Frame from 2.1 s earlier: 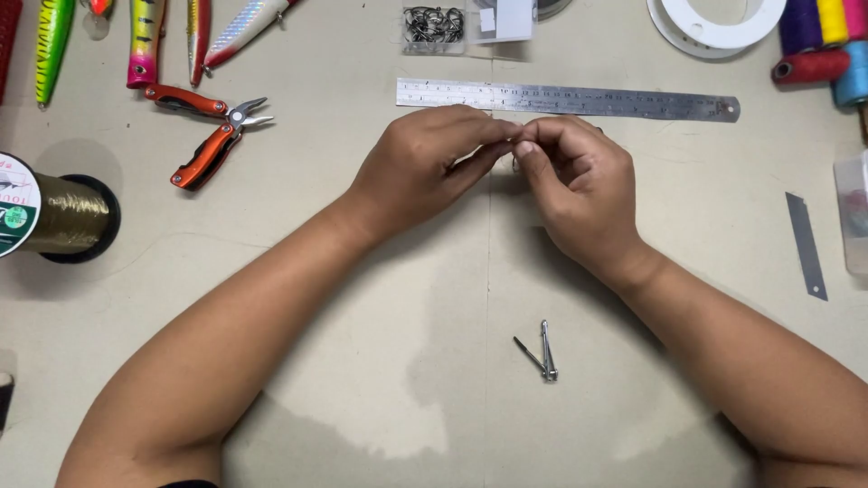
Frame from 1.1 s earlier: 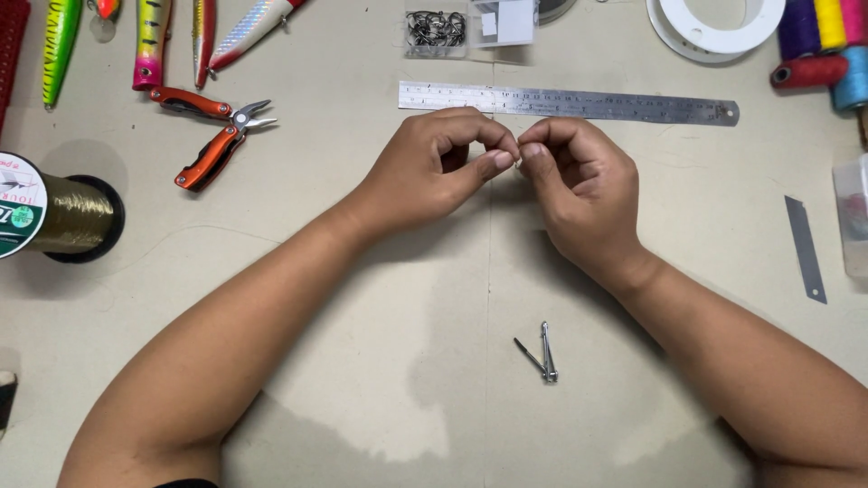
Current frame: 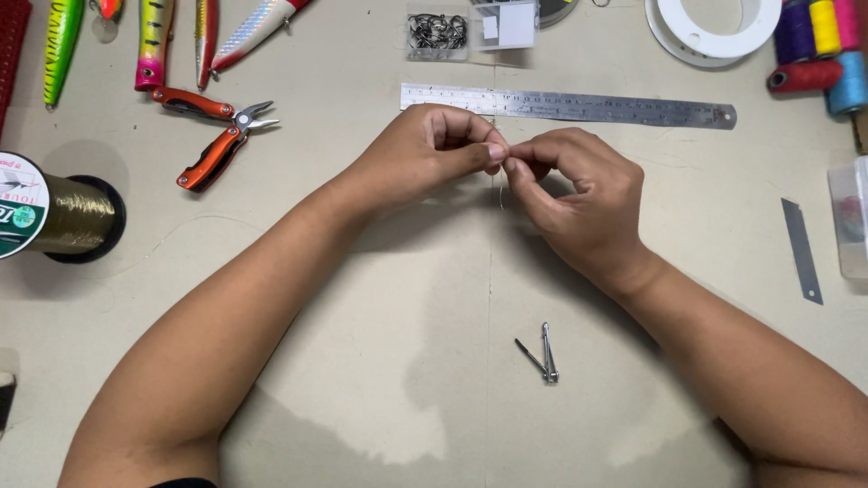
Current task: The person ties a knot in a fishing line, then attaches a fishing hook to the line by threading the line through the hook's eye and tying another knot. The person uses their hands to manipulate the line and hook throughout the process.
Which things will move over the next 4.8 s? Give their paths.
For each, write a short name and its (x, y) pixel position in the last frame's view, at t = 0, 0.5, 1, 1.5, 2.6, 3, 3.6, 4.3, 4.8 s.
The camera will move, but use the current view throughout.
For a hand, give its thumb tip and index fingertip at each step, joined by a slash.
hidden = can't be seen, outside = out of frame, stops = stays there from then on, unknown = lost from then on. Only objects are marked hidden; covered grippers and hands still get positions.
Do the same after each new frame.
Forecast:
thin clear fishing line: (505, 163) (508, 154) (512, 142) (519, 146) (502, 143) (504, 145) (511, 147) (511, 152) (506, 151)
small dark fishing hook: (515, 174) (513, 178) (503, 174) (514, 158) (552, 174) hidden hidden (516, 174) (524, 169)
left hand: (502, 152)/(511, 157) (496, 151)/(504, 149) (496, 144)/(507, 140) (501, 152)/(516, 144) (486, 143)/(493, 146) (484, 147)/(492, 146) (494, 149)/(503, 145) (497, 152)/(507, 155) (495, 148)/(507, 154)
right hand: (513, 153)/(510, 152) (520, 155)/(512, 157) (524, 143)/(515, 146) (533, 145)/(526, 143) (515, 147)/(512, 139) (516, 143)/(510, 143) (522, 144)/(512, 151) (522, 145)/(515, 143) (522, 149)/(517, 143)

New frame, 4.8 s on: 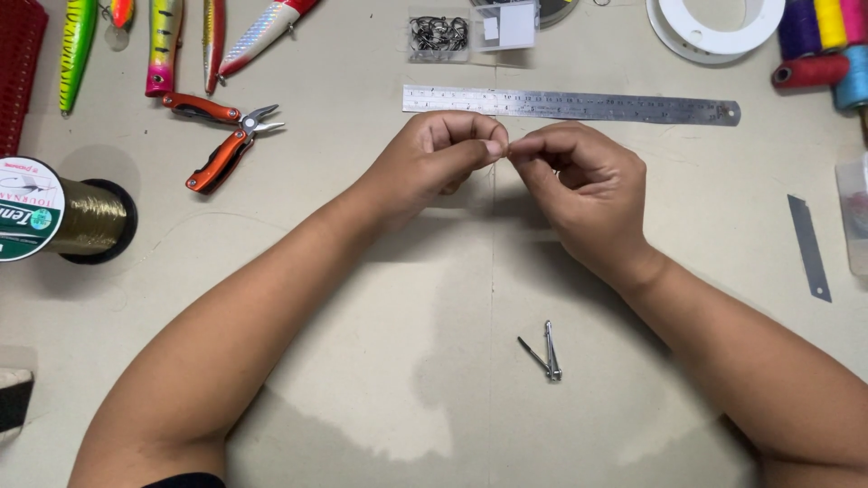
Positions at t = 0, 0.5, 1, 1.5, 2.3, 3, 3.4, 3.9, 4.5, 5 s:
thin clear fishing line: (507, 152) (508, 153) (512, 151) (508, 150) (505, 149) (500, 161) (504, 159) (519, 149) (528, 139) (522, 143)
small dark fishing hook: (526, 169) (534, 164) (538, 166) (538, 168) (542, 181) hidden hidden hidden (542, 197) (542, 203)
left hand: (496, 149)/(508, 155) (502, 146)/(509, 153) (501, 147)/(507, 152) (498, 142)/(508, 151) (497, 148)/(511, 155) (501, 154)/(489, 171) (493, 151)/(499, 159) (501, 152)/(514, 145) (509, 149)/(521, 128) (508, 145)/(520, 134)
right hand: (524, 150)/(519, 144) (512, 153)/(512, 144) (516, 147)/(517, 149) (515, 149)/(515, 143) (511, 152)/(507, 146) (517, 158)/(507, 164) (520, 153)/(509, 157) (534, 140)/(524, 141) (536, 137)/(529, 138) (529, 142)/(526, 140)

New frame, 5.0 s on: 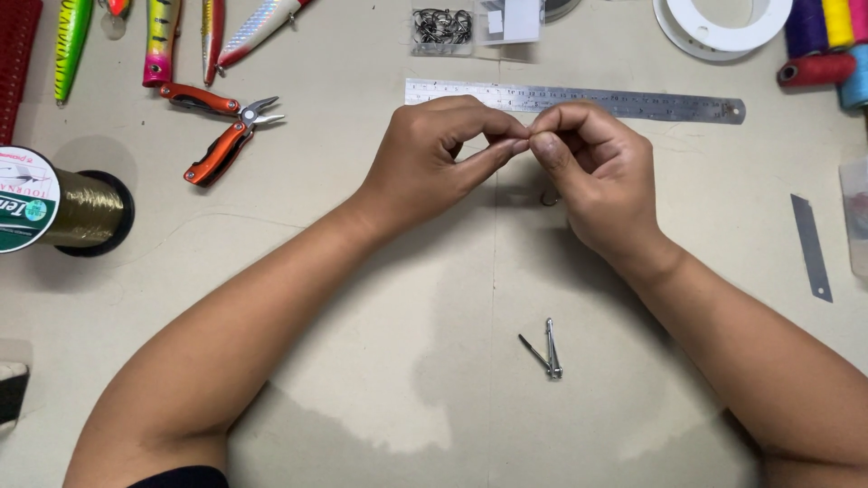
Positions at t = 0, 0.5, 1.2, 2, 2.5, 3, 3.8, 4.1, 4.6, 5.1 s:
left hand: (515, 139)/(527, 128) (511, 141)/(525, 137) (506, 145)/(516, 145) (506, 142)/(515, 140) (511, 149)/(526, 139) (510, 146)/(521, 137) stops
right hand: (536, 136)/(532, 134) (543, 128)/(538, 134) (540, 138)/(529, 148) (536, 137)/(527, 138) (539, 137)/(532, 143) (537, 134)/(528, 137) (537, 134)/(546, 119) (536, 141)/(527, 146) (543, 133)/(536, 142) (538, 135)/(536, 129)

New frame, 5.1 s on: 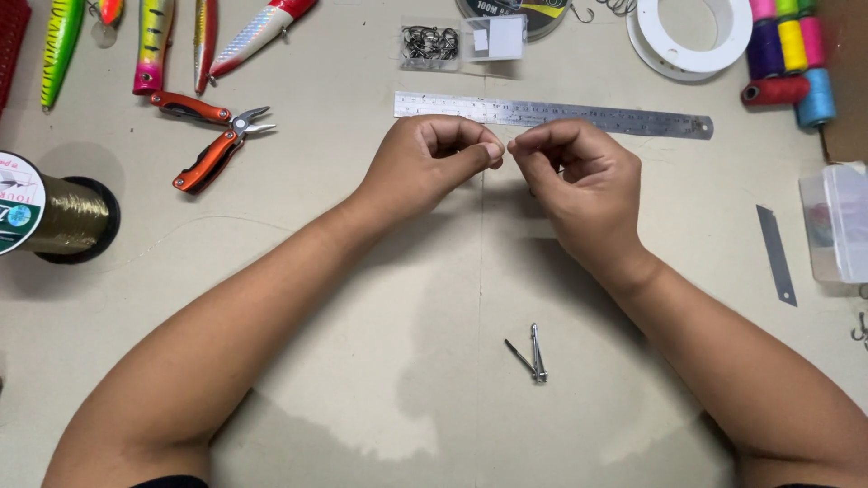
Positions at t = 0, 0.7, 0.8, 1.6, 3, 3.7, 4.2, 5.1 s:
small dark fishing hook: hidden hidden hidden (522, 200) hidden hidden (532, 196) (539, 229)
right hand: (524, 148)/(522, 142) (519, 153)/(505, 159) (516, 154)/(504, 158) (513, 157)/(527, 132) (508, 155)/(497, 160) (520, 151)/(509, 149) (512, 152)/(506, 156) (519, 148)/(507, 143)

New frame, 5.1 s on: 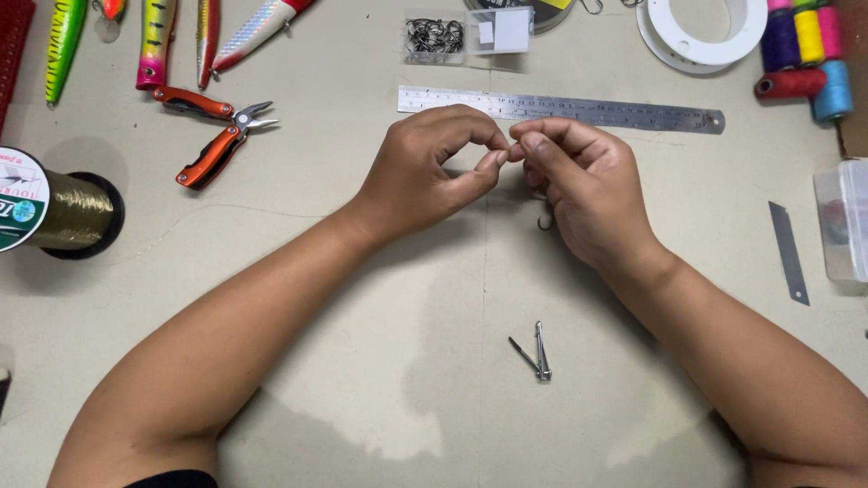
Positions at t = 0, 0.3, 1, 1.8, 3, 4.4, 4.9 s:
left hand: (500, 151)/(505, 149) (504, 155)/(509, 152) (498, 152)/(501, 149) (497, 149)/(501, 146) (501, 159)/(497, 166) (508, 152)/(507, 164) (501, 144)/(505, 157)
right hand: (525, 138)/(513, 134) (526, 137)/(518, 141) (537, 131)/(528, 135) (533, 130)/(524, 131) (518, 147)/(541, 104) (519, 150)/(524, 150) (521, 152)/(519, 145)

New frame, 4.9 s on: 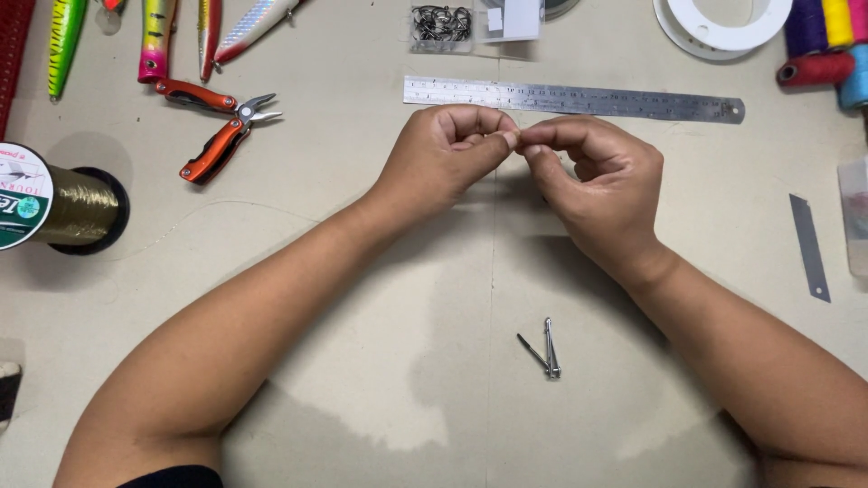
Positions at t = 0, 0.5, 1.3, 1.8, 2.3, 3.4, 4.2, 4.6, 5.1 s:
thin clear fishing line: (518, 142) (522, 139) (537, 152) (537, 152) (531, 152) (541, 150) (546, 160) (542, 160) (540, 167)
small dark fishing hook: hidden (550, 202) (538, 146) (532, 146) (515, 174) hidden hidden hidden hidden
left hand: (511, 135)/(515, 148) (515, 140)/(519, 141) (525, 153)/(536, 157) (513, 159)/(524, 162) (510, 161)/(518, 160) (514, 166)/(524, 146) (524, 157)/(540, 162) (528, 165)/(537, 156) (521, 168)/(534, 163)
right hand: (532, 143)/(529, 135) (530, 138)/(533, 137) (552, 147)/(545, 157) (561, 140)/(557, 144) (555, 136)/(552, 139) (566, 133)/(557, 132) (568, 139)/(558, 144) stops

